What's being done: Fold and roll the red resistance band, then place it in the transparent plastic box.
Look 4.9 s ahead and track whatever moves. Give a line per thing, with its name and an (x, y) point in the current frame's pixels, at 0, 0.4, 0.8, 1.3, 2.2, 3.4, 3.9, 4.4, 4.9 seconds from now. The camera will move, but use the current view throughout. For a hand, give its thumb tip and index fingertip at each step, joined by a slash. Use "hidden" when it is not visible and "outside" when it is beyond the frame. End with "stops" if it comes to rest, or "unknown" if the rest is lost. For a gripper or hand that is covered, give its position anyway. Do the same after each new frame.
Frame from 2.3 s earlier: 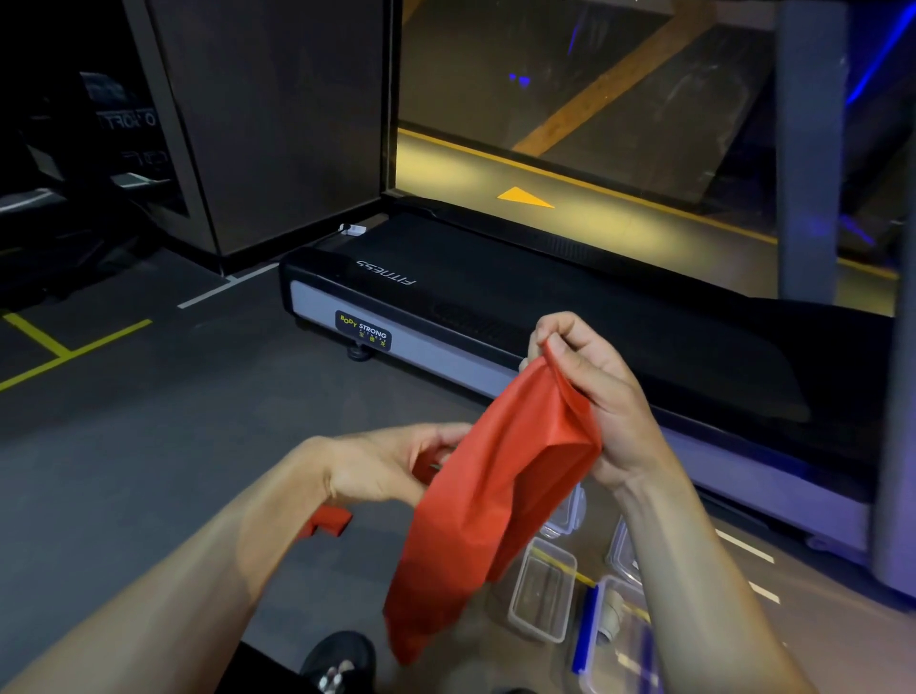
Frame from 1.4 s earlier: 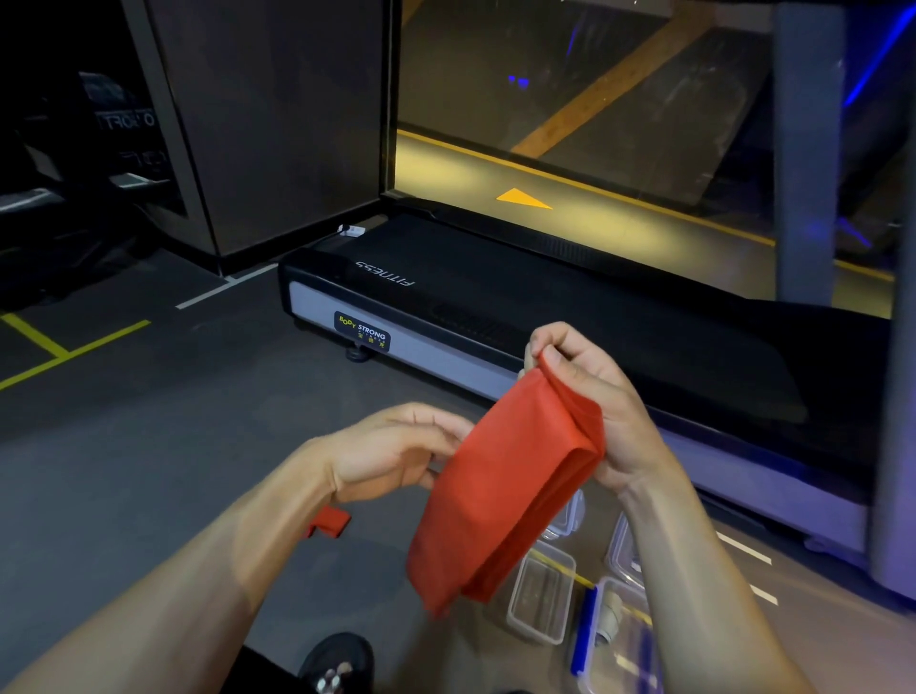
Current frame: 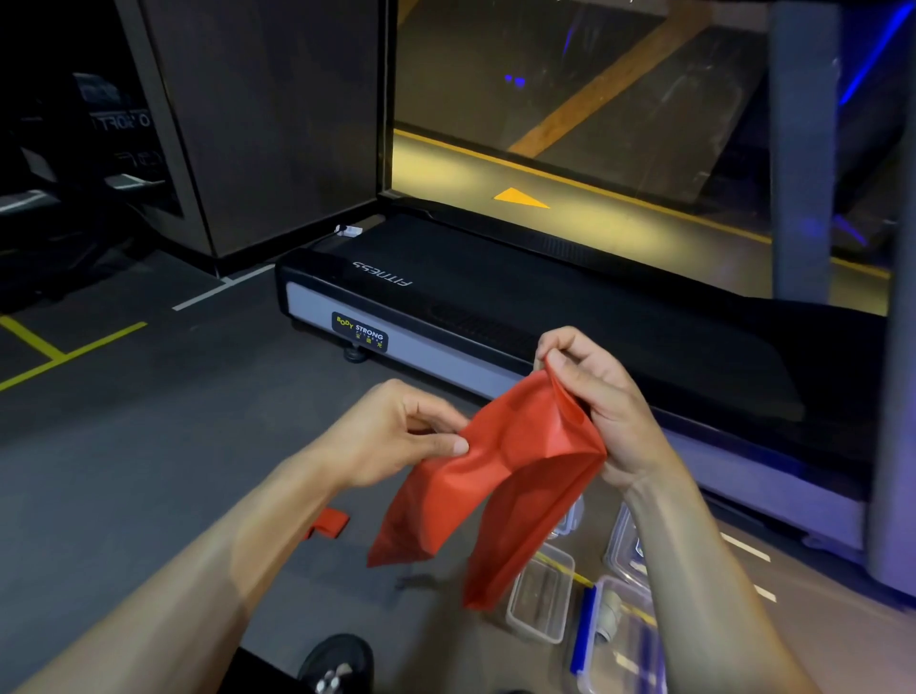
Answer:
red resistance band: (515, 458) (519, 450) (519, 451) (517, 448) (450, 444) (472, 448) (446, 491) (442, 484) (436, 507)
left hand: (464, 447)/(476, 436) (468, 447)/(451, 418) (462, 443)/(466, 433) (462, 445)/(452, 449) (442, 410)/(453, 410) (432, 423)/(462, 424) (456, 418)/(463, 426) (451, 414)/(473, 415) (459, 446)/(454, 460)
right hand: (544, 356)/(540, 360) (548, 354)/(545, 360) (549, 353)/(543, 359) (545, 358)/(546, 364) (483, 400)/(483, 404) (513, 389)/(513, 391) (485, 370)/(480, 378) (461, 377)/(455, 383) (453, 411)/(456, 421)

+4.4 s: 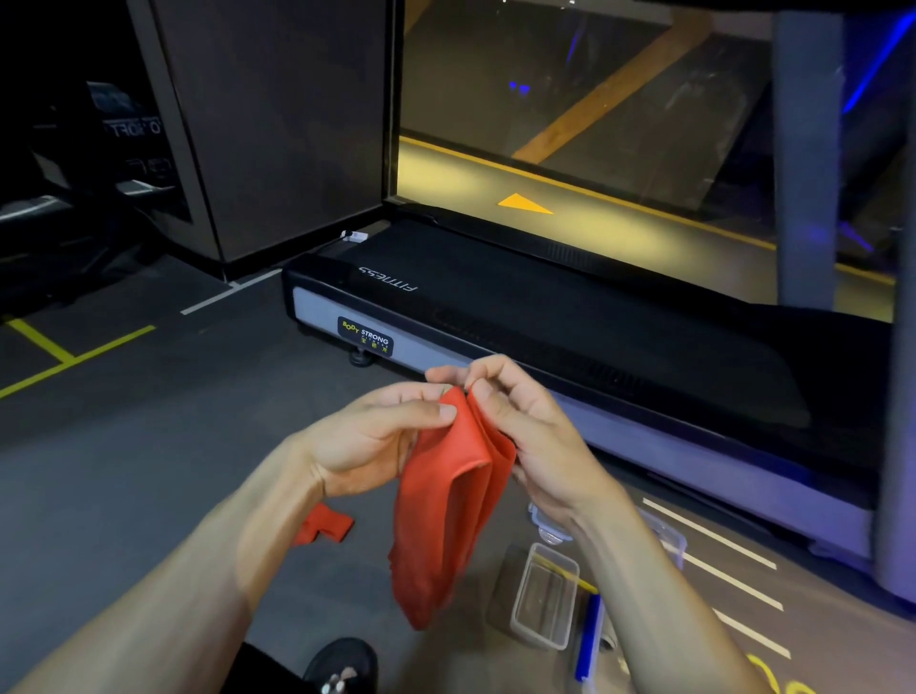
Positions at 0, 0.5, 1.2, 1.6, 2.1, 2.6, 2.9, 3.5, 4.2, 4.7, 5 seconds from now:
red resistance band: (451, 486) (444, 510) (484, 496) (491, 483) (448, 499) (437, 517) (452, 515) (479, 491) (477, 481) (445, 508) (435, 525)
left hand: (459, 418)/(480, 420) (467, 449)/(462, 464) (474, 467)/(457, 473) (471, 452)/(446, 463) (464, 426)/(465, 428) (468, 454)/(447, 470) (471, 458)/(453, 473) (466, 469)/(453, 484) (467, 432)/(494, 449) (476, 452)/(473, 465) (462, 460)/(453, 474)
right hand: (470, 381)/(463, 388) (461, 416)/(464, 425) (509, 368)/(506, 377) (519, 379)/(518, 387) (497, 386)/(494, 394) (456, 413)/(455, 420) (466, 414)/(467, 425) (513, 383)/(511, 390) (486, 410)/(483, 415) (475, 405)/(470, 414) (458, 425)/(455, 431)

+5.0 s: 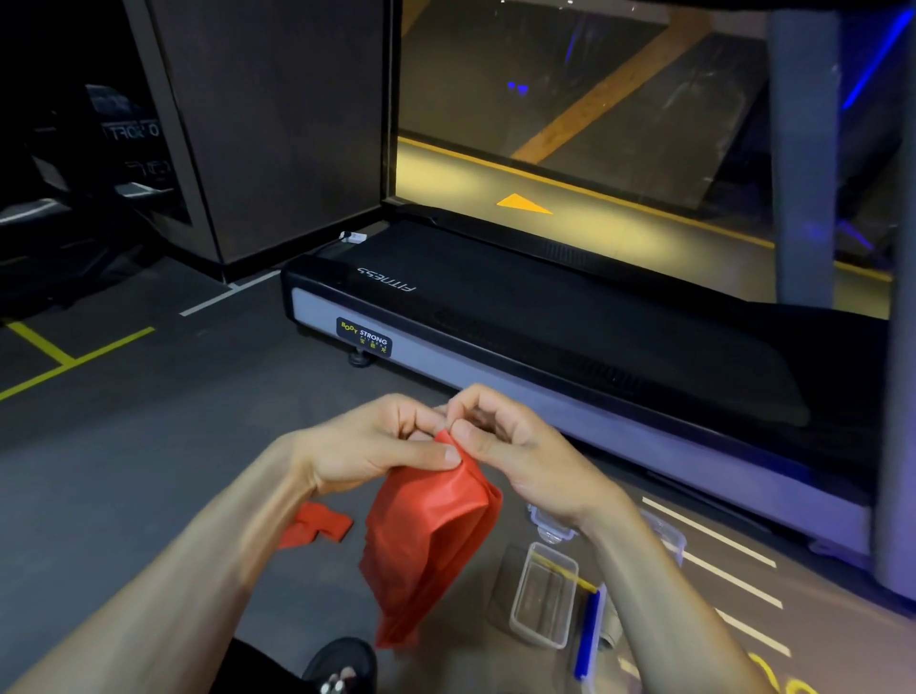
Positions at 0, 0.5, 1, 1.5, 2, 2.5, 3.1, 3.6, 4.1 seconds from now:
red resistance band: (429, 522) (478, 497) (483, 486) (464, 487) (437, 516) (441, 524) (479, 506) (482, 504) (473, 504)
left hand: (457, 458)/(447, 472) (468, 472)/(453, 484) (469, 463)/(466, 476) (454, 419)/(476, 433) (457, 455)/(451, 468) (453, 476)/(412, 480) (467, 430)/(471, 459) (463, 455)/(474, 463) (467, 461)/(478, 453)
right hand: (453, 423)/(450, 429) (493, 389)/(492, 393) (509, 385)/(508, 391) (463, 403)/(460, 406) (447, 416)/(445, 421) (445, 439)/(444, 445) (486, 398)/(487, 403) (490, 394)/(491, 398) (498, 390)/(498, 393)

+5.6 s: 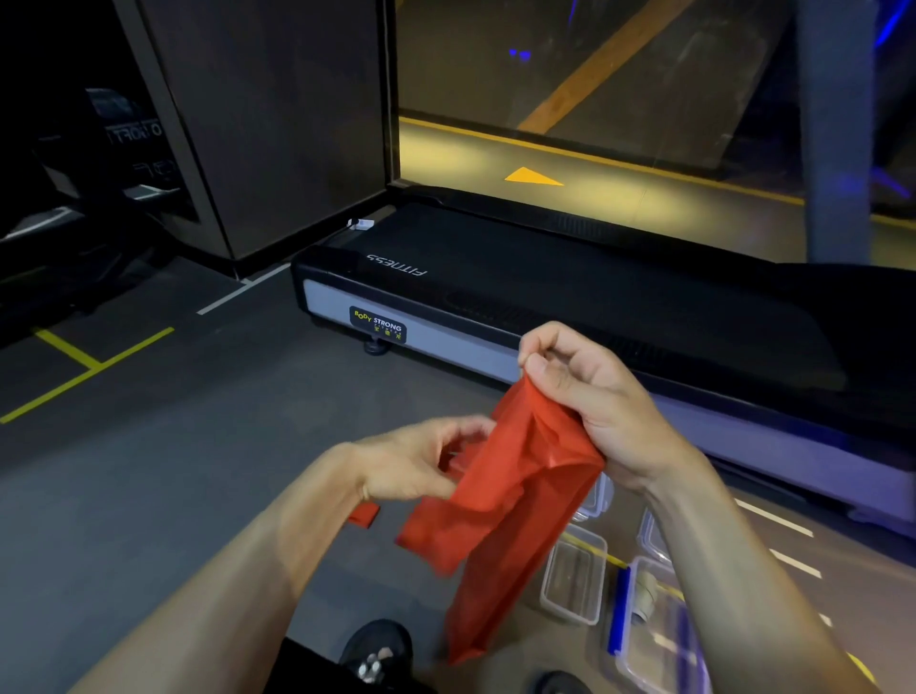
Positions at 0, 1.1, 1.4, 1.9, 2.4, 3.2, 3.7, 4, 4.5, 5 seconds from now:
red resistance band: (511, 494) (519, 467) (518, 465) (538, 466) (530, 467) (547, 460) (492, 468) (481, 490) (466, 515) (491, 498)
left hand: (480, 504)/(502, 452) (456, 502)/(487, 462) (454, 452)/(497, 443) (491, 425)/(497, 417) (486, 424)/(498, 411) (479, 423)/(472, 432) (465, 404)/(453, 398) (489, 417)/(492, 421) (475, 436)/(487, 442) (482, 457)/(470, 469)
right hand: (525, 360)/(524, 366) (545, 329)/(543, 333) (537, 338)/(531, 345) (549, 356)/(547, 362) (553, 358)/(548, 364) (554, 364)/(549, 370) (511, 380)/(508, 386) (507, 371)/(501, 380) (476, 408)/(476, 416) (509, 381)/(511, 391)

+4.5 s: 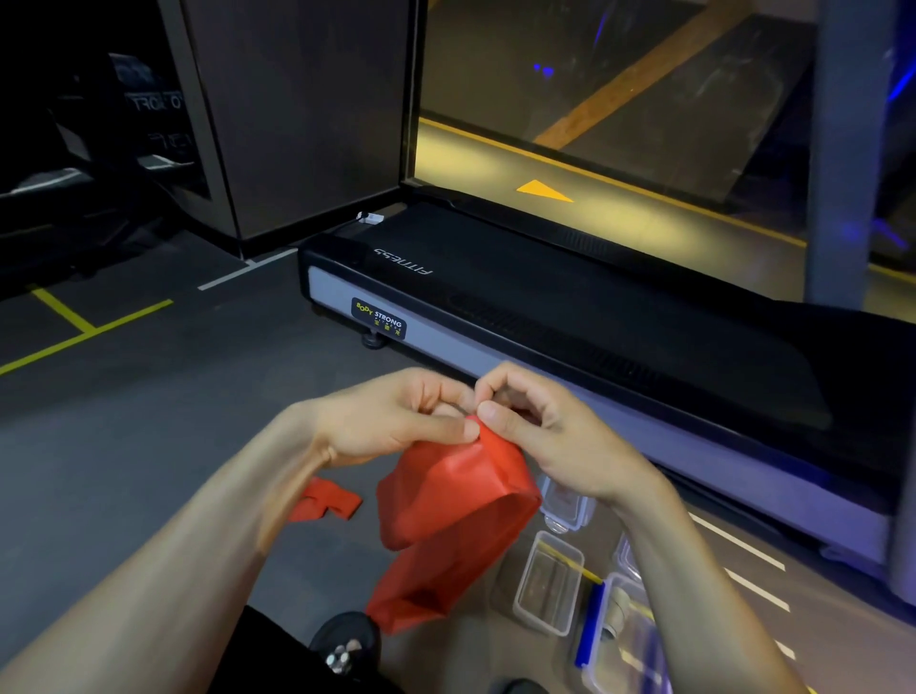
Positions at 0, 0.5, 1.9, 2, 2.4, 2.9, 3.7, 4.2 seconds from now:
red resistance band: (458, 508) (485, 493) (464, 502) (487, 491) (510, 482) (502, 477) (461, 505) (488, 497)
left hand: (473, 432)/(485, 439) (479, 453)/(466, 464) (477, 433)/(471, 453) (476, 436)/(469, 462) (491, 452)/(458, 466) (483, 423)/(480, 442) (468, 449)/(448, 465) (470, 448)/(454, 462)
right hand: (478, 405)/(477, 413) (513, 382)/(514, 392) (491, 401)/(492, 412) (511, 385)/(511, 395) (533, 367)/(531, 375) (540, 372)/(538, 380) (477, 423)/(479, 431) (505, 398)/(505, 407)

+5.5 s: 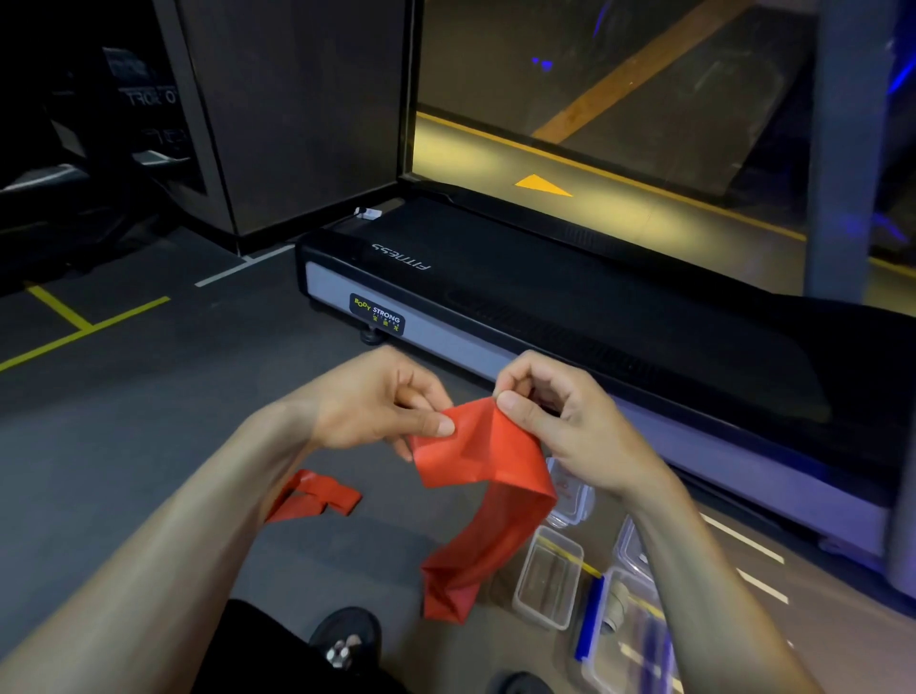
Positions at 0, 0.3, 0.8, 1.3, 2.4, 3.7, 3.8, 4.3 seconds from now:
red resistance band: (501, 479) (497, 480) (461, 484) (489, 478) (499, 474) (485, 464) (484, 466) (480, 473)
left hand: (450, 429)/(451, 428) (455, 417)/(457, 423) (463, 411)/(455, 416) (462, 400)/(459, 404) (463, 388)/(458, 395) (476, 367)/(468, 385) (474, 368)/(468, 386) (471, 384)/(475, 378)
right hand: (498, 399)/(500, 407) (505, 396)/(507, 404) (470, 387)/(469, 392) (485, 399)/(486, 403) (497, 395)/(496, 395) (501, 385)/(503, 389) (499, 390)/(503, 393) (496, 398)/(500, 400)

